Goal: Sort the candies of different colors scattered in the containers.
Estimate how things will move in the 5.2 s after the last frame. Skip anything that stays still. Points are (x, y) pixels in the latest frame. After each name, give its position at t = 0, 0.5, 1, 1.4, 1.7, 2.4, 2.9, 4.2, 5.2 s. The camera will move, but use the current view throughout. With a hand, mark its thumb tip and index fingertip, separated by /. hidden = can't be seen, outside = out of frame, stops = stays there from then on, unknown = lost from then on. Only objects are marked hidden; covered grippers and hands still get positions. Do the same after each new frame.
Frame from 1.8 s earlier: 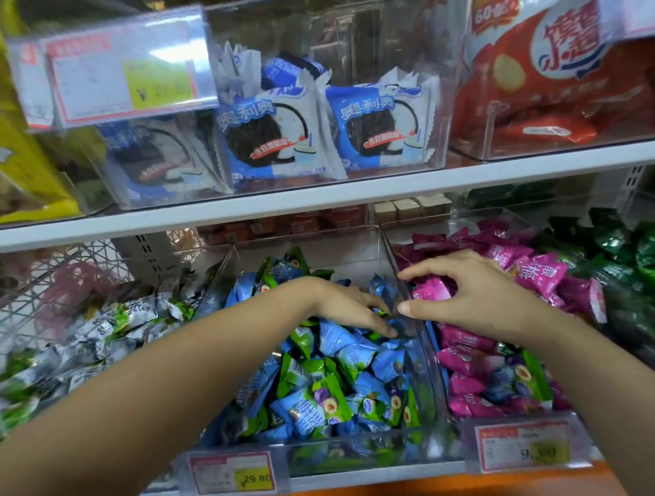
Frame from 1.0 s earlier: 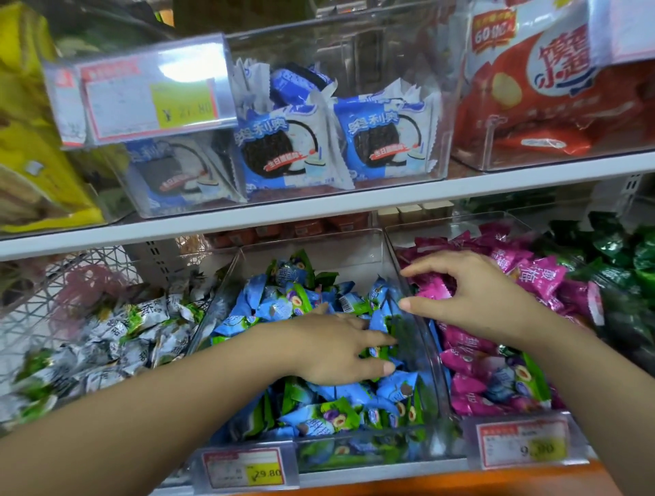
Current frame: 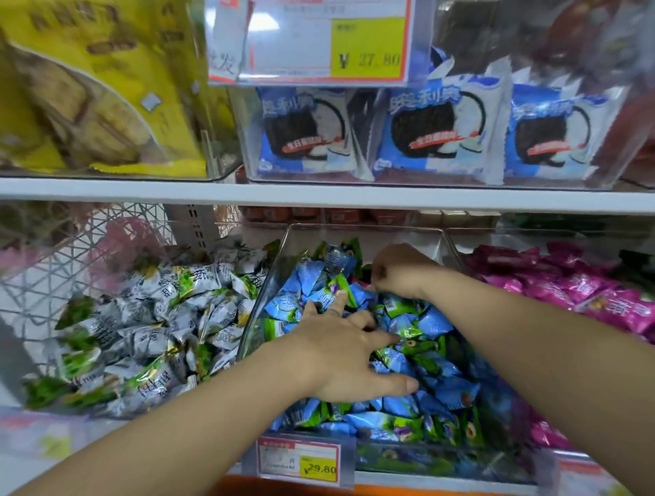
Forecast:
pink wrapped candy: (365, 281) (541, 280) hidden hidden hidden hidden hidden hidden hidden
dark green wrapped candy: hidden hidden hidden hidden (370, 278) (353, 283) (275, 274) outside hidden
left hand: (411, 381)/(400, 332) (415, 379)/(403, 331) (411, 373)/(393, 336) (397, 365)/(385, 339) (394, 364)/(385, 338) (346, 284)/(332, 265) (297, 286)/(282, 255) (565, 356)/(585, 317) (288, 284)/(305, 268)
right hand: (373, 282)/(374, 283) (547, 271)/(559, 286) (430, 272)/(423, 252) (375, 272)/(379, 258) (372, 270)/(374, 272) (375, 303)/(379, 300) (309, 390)/(309, 294) outside (337, 268)/(337, 237)

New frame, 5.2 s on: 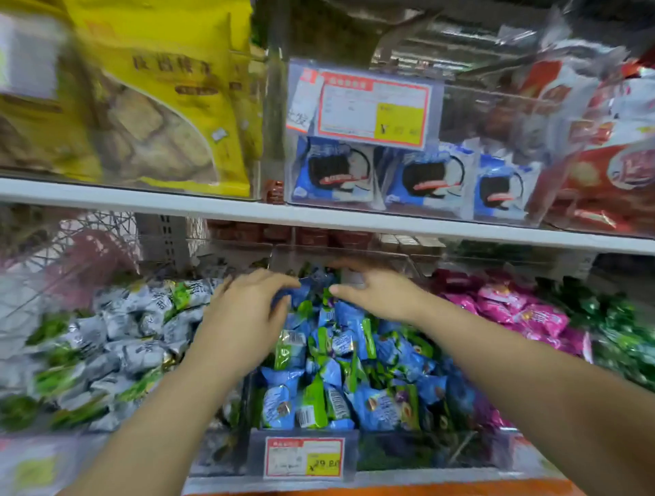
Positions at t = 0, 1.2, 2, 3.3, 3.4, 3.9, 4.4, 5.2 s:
left hand: (288, 296)/(302, 282) (259, 296)/(277, 276) (256, 294)/(273, 273) (270, 290)/(281, 275) (272, 297)/(286, 289) (270, 299)/(288, 296) stops
right hand: (328, 283)/(325, 256) (383, 320)/(376, 307) (303, 281)/(300, 287) (285, 325)/(291, 320) (309, 330)/(311, 327) (366, 324)/(367, 327) (286, 382)/(278, 359) (346, 342)/(339, 329)

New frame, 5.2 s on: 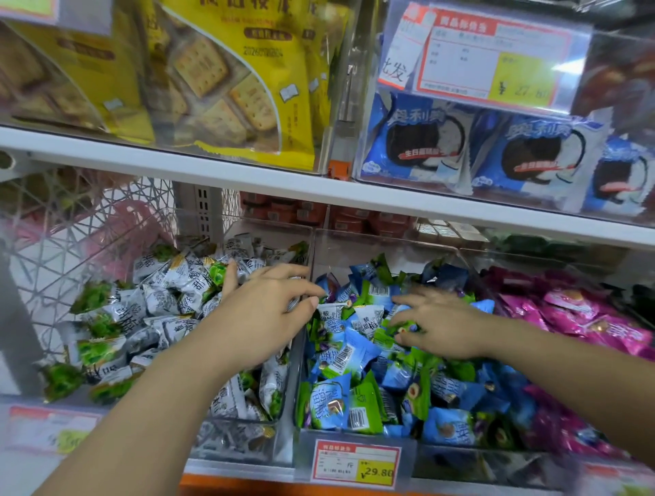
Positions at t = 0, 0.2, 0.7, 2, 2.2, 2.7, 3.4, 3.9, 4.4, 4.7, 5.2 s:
white and green wrapped candy: (368, 318) (368, 318) (366, 309) (263, 222) hidden hidden hidden hidden hidden hidden hidden
pink wrapped candy: hidden hidden hidden hidden hidden hidden (329, 288) (324, 293) (317, 302) (317, 303) (356, 256)
dark green wrapped candy: hidden hidden hidden hidden hidden hidden hidden hidden (329, 303) (331, 298) (381, 272)
left hand: (318, 289)/(332, 285) (317, 290)/(331, 287) (319, 288)/(333, 279) (197, 256)/(186, 234) (195, 252)/(180, 231) (293, 272)/(311, 257) (295, 280)/(311, 269) (292, 280)/(306, 267) (294, 281)/(308, 268) (293, 281)/(308, 268) (301, 273)/(317, 250)
right hand: (388, 338)/(379, 322) (382, 314)/(381, 315) (364, 303)/(371, 306) (274, 217)/(270, 217) (300, 218)/(298, 225) (313, 296)/(315, 284) (361, 277)/(353, 270) (318, 315)/(317, 281) (320, 317)/(314, 284) (320, 313)/(318, 286) (363, 278)/(369, 260)

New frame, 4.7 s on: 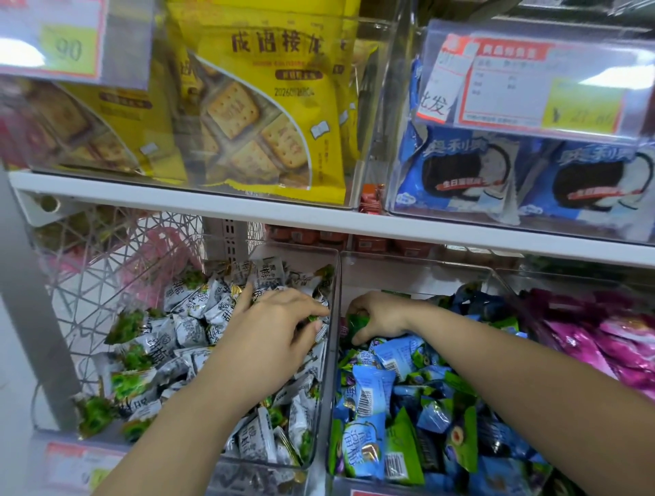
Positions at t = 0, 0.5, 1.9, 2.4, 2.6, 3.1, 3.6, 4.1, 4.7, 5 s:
pink wrapped candy: (344, 327) (387, 283) hidden hidden hidden hidden hidden hidden hidden hidden
dark green wrapped candy: (358, 322) (415, 301) hidden hidden hidden hidden hidden hidden hidden hidden
white and green wrapped candy: hidden hidden hidden hidden hidden hidden hidden (371, 308) (335, 289) (315, 278)
left hand: (322, 310)/(336, 296) (331, 303)/(346, 278) outside outside/(645, 344) (486, 348)/(469, 334) (321, 324)/(331, 311) (315, 325)/(328, 311) (317, 317)/(332, 304) (335, 296)/(337, 282) (317, 285)/(312, 275)
right hand: (347, 338)/(344, 309) (395, 306)/(401, 287) outside outside (584, 342)/(558, 335) (361, 303)/(353, 305) (349, 348)/(345, 326) (366, 315)/(355, 295) (359, 280)/(350, 279) (375, 415)/(368, 392)

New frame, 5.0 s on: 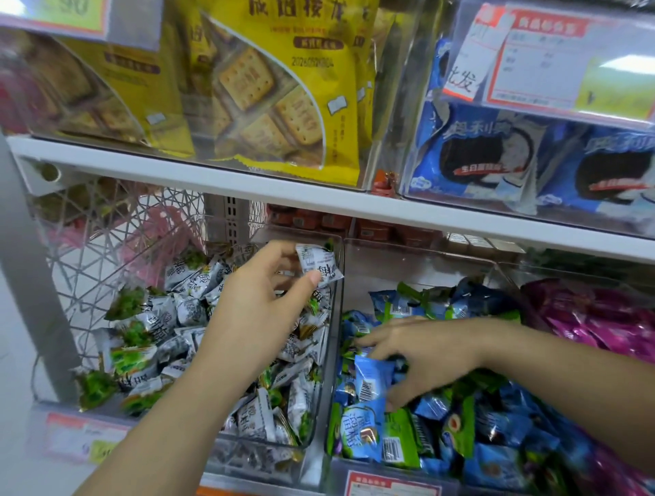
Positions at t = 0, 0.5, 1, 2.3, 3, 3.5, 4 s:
left hand: (322, 270)/(317, 259) (313, 272)/(310, 260) (311, 268)/(303, 250) (319, 276)/(314, 256) (323, 273)/(322, 260) (320, 274)/(318, 259) (315, 274)/(311, 255)
right hand: (373, 401)/(366, 378) (415, 386)/(448, 387) (364, 369)/(356, 349) (375, 425)/(353, 395) (372, 426)/(343, 402) (372, 353)/(373, 350) (347, 386)/(334, 363)

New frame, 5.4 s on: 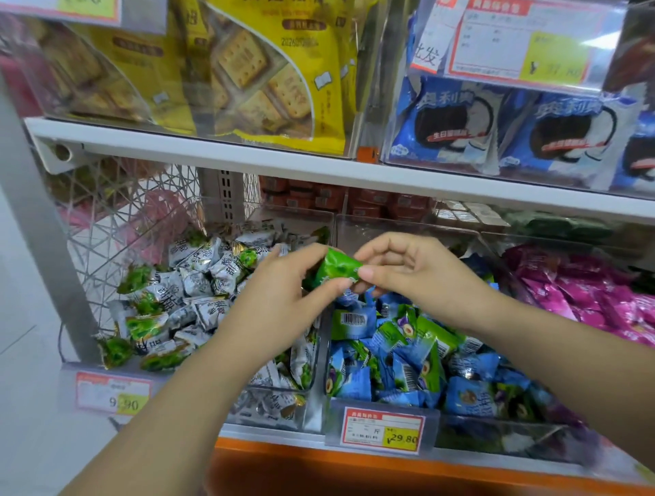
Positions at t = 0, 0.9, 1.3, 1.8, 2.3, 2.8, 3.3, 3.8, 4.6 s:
bright green and white wrapped candy: (337, 268) (302, 245) (308, 251) (310, 247) (316, 256) (310, 251) (314, 253) (289, 247) (263, 237)
left hand: (352, 275)/(351, 269) (318, 248)/(314, 247) (323, 257)/(320, 260) (327, 252)/(323, 251) (330, 263)/(332, 260) (324, 259)/(312, 265) (327, 258)/(326, 255) (303, 253)/(288, 263) (284, 241)/(257, 223)
right hand: (357, 274)/(356, 267) (368, 287)/(349, 263) (414, 392)/(371, 364) (384, 309)/(364, 284) (377, 395)/(328, 378) (369, 323)/(350, 330) (378, 323)/(354, 318) (362, 396)/(342, 389) (324, 262)/(315, 254)

